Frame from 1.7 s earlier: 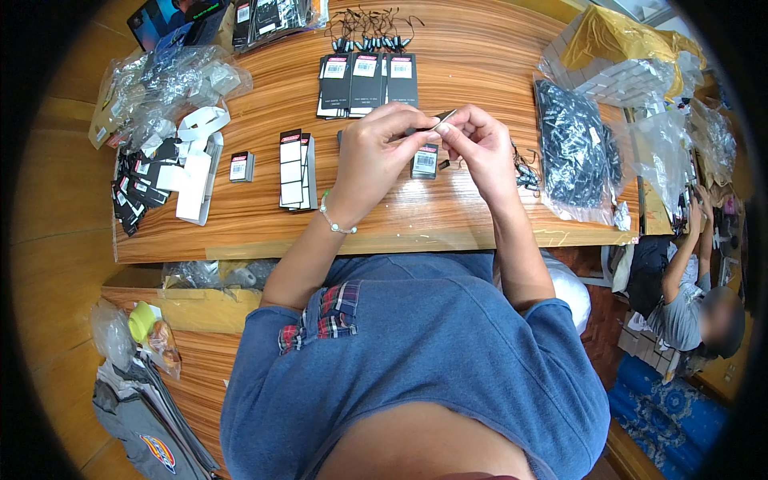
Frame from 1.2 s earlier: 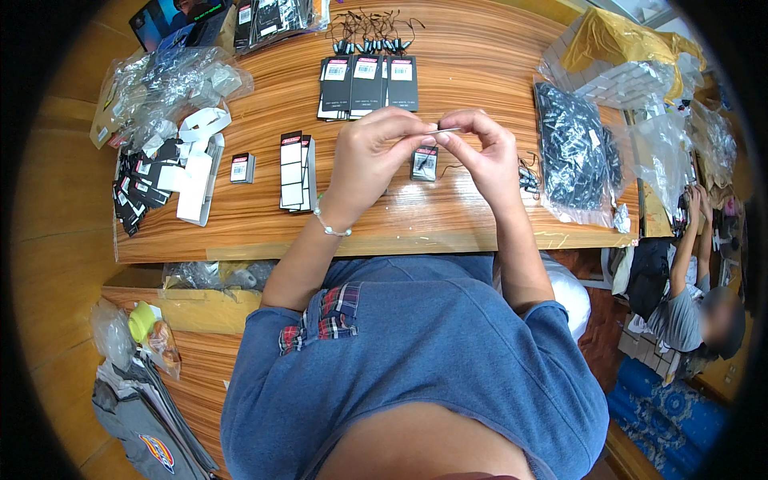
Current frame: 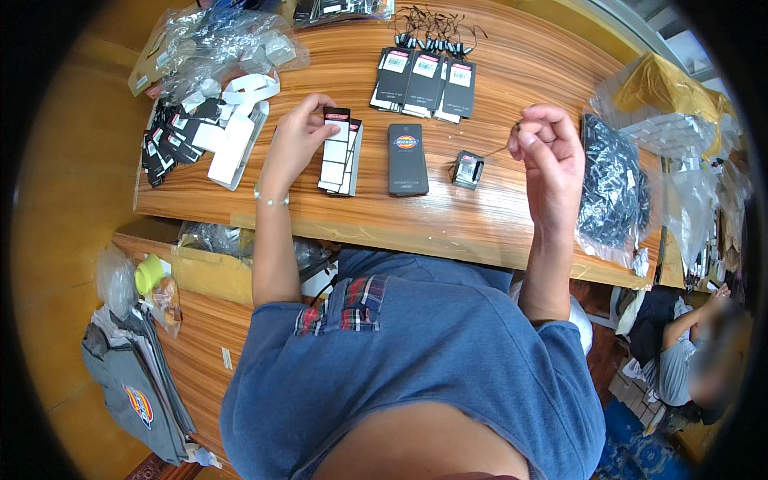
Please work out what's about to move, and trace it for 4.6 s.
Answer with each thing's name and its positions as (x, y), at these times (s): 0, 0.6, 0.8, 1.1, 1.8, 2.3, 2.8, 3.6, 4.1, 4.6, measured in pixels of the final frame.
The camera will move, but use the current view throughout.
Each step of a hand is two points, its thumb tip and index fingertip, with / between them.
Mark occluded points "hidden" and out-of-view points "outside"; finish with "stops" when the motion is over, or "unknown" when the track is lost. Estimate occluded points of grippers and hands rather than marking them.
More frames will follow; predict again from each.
black hang tag with barcode label: (469, 170) (458, 171) (462, 177) (463, 170) (442, 171) (461, 169) (473, 180) (457, 162) (458, 160) (457, 180)
black cord with plastic seal: (492, 154) (483, 150) (485, 151) (478, 146) (464, 134) (481, 135) (497, 128) (496, 125) (470, 134) (471, 135)
long white label strip with black top: (334, 149) (470, 131) (472, 131) (470, 130) (437, 112) (427, 103) (442, 136) (465, 198) hidden hidden
left hand: (340, 131)/(335, 106) (464, 139)/(469, 120) (464, 139)/(470, 122) (461, 136)/(470, 121) (447, 134)/(455, 123) (454, 139)/(460, 133) (439, 140)/(445, 139) (464, 151)/(458, 126) (467, 148)/(467, 130) (466, 149)/(471, 128)
right hand: (522, 132)/(522, 112) (486, 141)/(500, 135) (486, 142)/(501, 136) (485, 139)/(499, 133) (480, 125)/(475, 113) (481, 116)/(477, 116) (559, 108)/(550, 104) (556, 107)/(545, 97) (518, 131)/(512, 114) (489, 149)/(500, 129)

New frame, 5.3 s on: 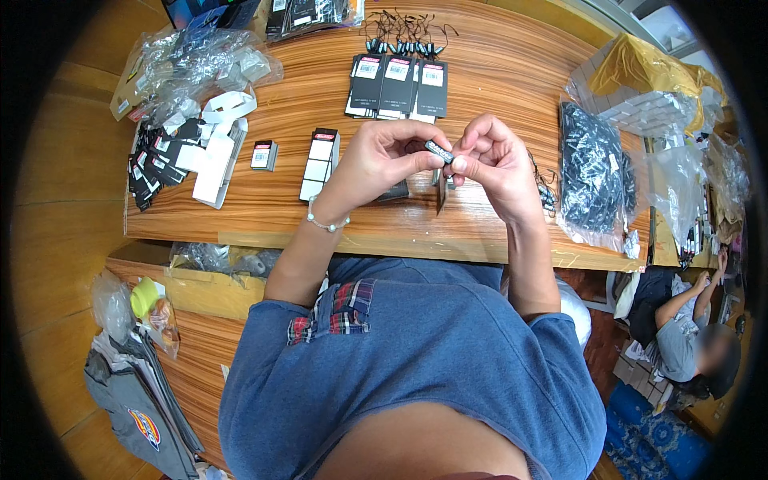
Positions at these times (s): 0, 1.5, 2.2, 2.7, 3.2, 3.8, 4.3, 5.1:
black hang tag with barcode label: (442, 192) (431, 89) stops
black cord with plastic seal: (440, 152) (455, 27) (435, 44) (437, 50) (437, 50) hidden hidden hidden
black hang tag with barcode label: (396, 190) (396, 190) (396, 190) (383, 161) (382, 167) (446, 197) (453, 199) (474, 210)
black cord with plastic seal: hidden hidden hidden hidden hidden hidden (536, 195) (554, 164)
left hand: (440, 162)/(447, 148) (431, 79)/(429, 54) (385, 109)/(359, 62) (381, 166)/(368, 125) (380, 159)/(369, 123) (422, 178)/(426, 148) (426, 181)/(430, 153) (467, 197)/(475, 190)
right hand: (453, 159)/(465, 146) outside outside/(425, 6) (449, 58)/(452, 54) (453, 170)/(461, 155) (468, 166)/(477, 152) (546, 192)/(549, 188) (561, 166)/(565, 166)

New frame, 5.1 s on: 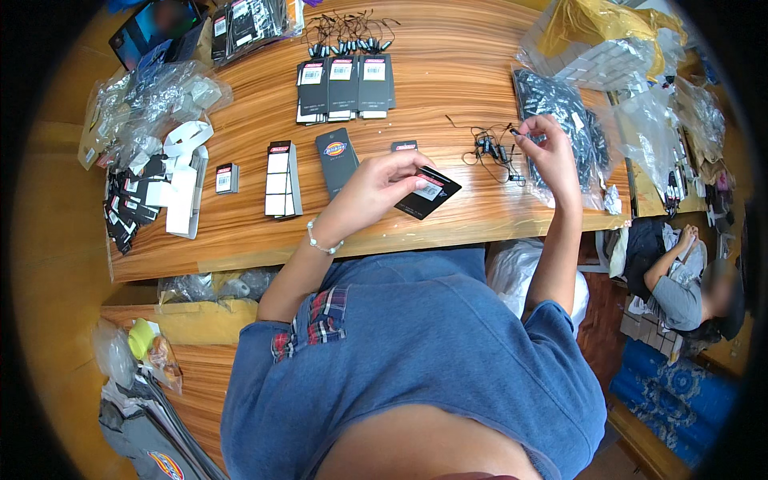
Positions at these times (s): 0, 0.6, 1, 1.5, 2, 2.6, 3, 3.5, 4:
black hang tag with barcode label: (426, 192) (444, 180) (445, 185) (418, 206) (415, 180) (409, 134) (412, 133) (457, 162) (491, 192)
black cord with plastic seal: (515, 133) (479, 141) (454, 159) (456, 170) (443, 138) (449, 160) (452, 175) (455, 192) hidden
left hand: (427, 182)/(434, 174) (440, 174)/(449, 168) (443, 179)/(451, 173) (425, 198)/(433, 195) (416, 172)/(422, 158) (406, 135)/(400, 116) (412, 138)/(409, 121) (454, 171)/(457, 155) (490, 198)/(495, 185)
right hand: (522, 133)/(526, 133) (485, 136)/(480, 133) (457, 153)/(457, 144) (511, 159)/(500, 147) (482, 132)/(474, 126) (427, 140)/(436, 150) (428, 138)/(436, 148) (470, 162)/(466, 180) (497, 193)/(485, 203)

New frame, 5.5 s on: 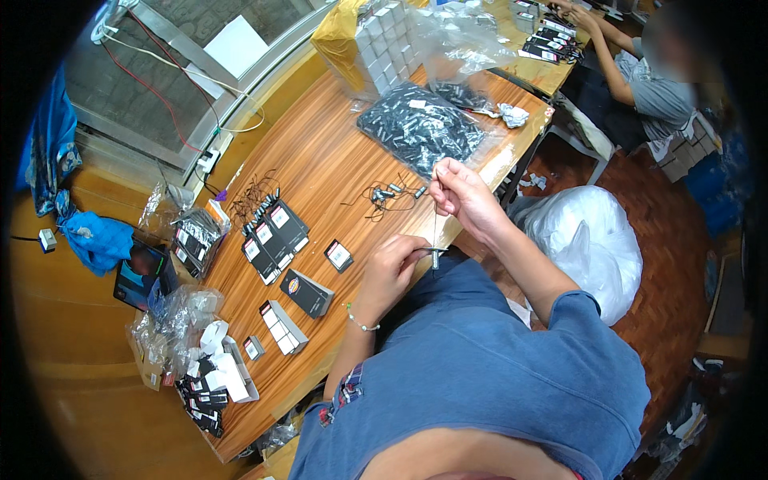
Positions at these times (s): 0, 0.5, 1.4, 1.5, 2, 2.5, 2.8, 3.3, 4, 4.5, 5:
black hang tag with barcode label: (432, 251) (441, 257) (441, 280) (428, 281) (361, 276) (343, 282) (334, 328) (310, 297) (281, 277) (262, 263) (325, 317)
black cord with plastic seal: (434, 240) (443, 245) (443, 253) (428, 252) (351, 251) (326, 276) (313, 288) (292, 302) (269, 265) (253, 239) (286, 270)
long white label strip with black top: (277, 328) (277, 328) (277, 328) (277, 328) (277, 328) (288, 319) (285, 316) (274, 332) (235, 240) (243, 250) (278, 298)
left hand: (420, 254)/(425, 245) (433, 259)/(439, 248) (451, 278)/(448, 259) (442, 282)/(437, 262) (266, 305)/(251, 296) (283, 306)/(269, 299) (285, 304)/(270, 295) (252, 310)/(252, 301) (227, 233)/(220, 226) (236, 236)/(229, 227) (277, 289)/(268, 280)
right hand: (440, 168)/(438, 177) (445, 173)/(443, 181) (438, 195)/(429, 187) (424, 199)/(414, 192) (328, 214)/(319, 210) (290, 243)/(282, 240) (289, 264)/(281, 262) (274, 287)/(269, 286) (239, 222)/(233, 217) (241, 223)/(238, 212) (280, 276)/(277, 269)

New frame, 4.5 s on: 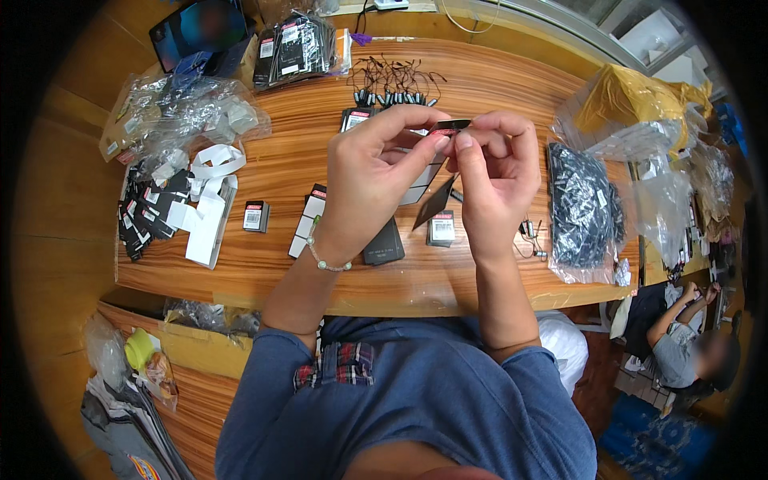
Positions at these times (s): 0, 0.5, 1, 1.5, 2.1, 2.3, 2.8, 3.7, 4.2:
black hang tag with barcode label: (434, 203) (431, 360) (420, 349) (417, 274) (451, 235) (446, 230) (438, 220) (444, 256) (459, 279)
black cord with plastic seal: (456, 168) (435, 267) (422, 320) (445, 220) (456, 175) (445, 165) (472, 177) (464, 243) (475, 262)
long white label strip with black top: (430, 162) (415, 274) (382, 243) hidden hidden hidden hidden hidden hidden
left hand: (441, 139)/(442, 119) (427, 251)/(427, 230) (408, 256)/(425, 246) (399, 216)/(409, 210) (439, 190)/(425, 176) (447, 194)/(437, 172) (451, 199)/(443, 179) (436, 186)/(441, 172) (433, 199)/(450, 194)
right hand: (463, 137)/(476, 122) (442, 240)/(451, 233) (434, 236)/(419, 222) (503, 137)/(490, 137) (479, 127)/(467, 124) (470, 120)/(460, 118) (527, 126)/(517, 120) (475, 199)/(475, 184) (480, 206)/(496, 171)

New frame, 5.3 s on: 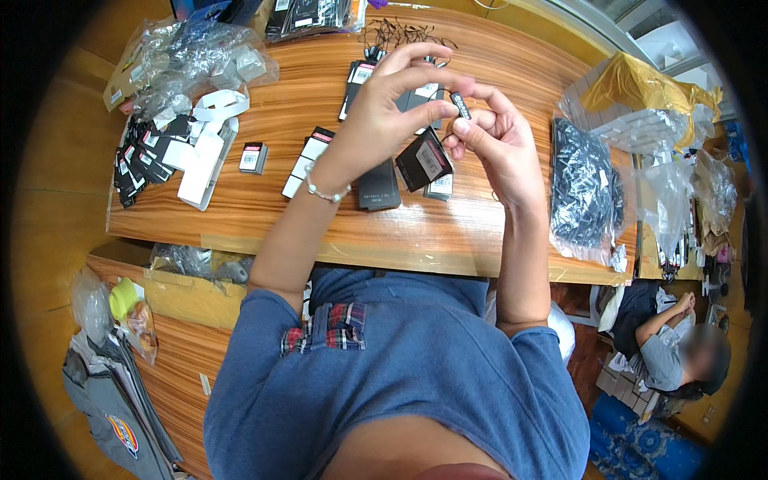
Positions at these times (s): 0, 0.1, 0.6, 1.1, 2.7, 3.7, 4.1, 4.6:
black hang tag with barcode label: (424, 161) (430, 151) (446, 159) (394, 94) stops
black cord with plastic seal: (461, 107) (476, 103) (485, 100) (421, 48) (405, 59) stops
long white label strip with black top: hidden hidden (431, 202) (382, 126) hidden hidden hidden hidden
black hang tag with barcode label: (378, 186) (378, 186) (378, 186) (378, 186) (420, 203) (458, 230) (448, 228) (428, 242)
black cord with plastic seal: hidden hidden hidden hidden hidden (557, 202) (562, 195) (470, 216)
left hand: (447, 110)/(454, 87) (450, 119)/(451, 83) (440, 141)/(444, 120) (396, 80)/(395, 67) (417, 190)/(417, 160) (454, 220)/(464, 196) (447, 218)/(453, 195) (432, 232)/(442, 221)
right hand: (462, 121)/(456, 103) (471, 116)/(462, 97) (519, 65)/(502, 70) outside (438, 192)/(452, 167) (568, 175)/(571, 180) (561, 180)/(562, 175) (482, 218)/(475, 208)

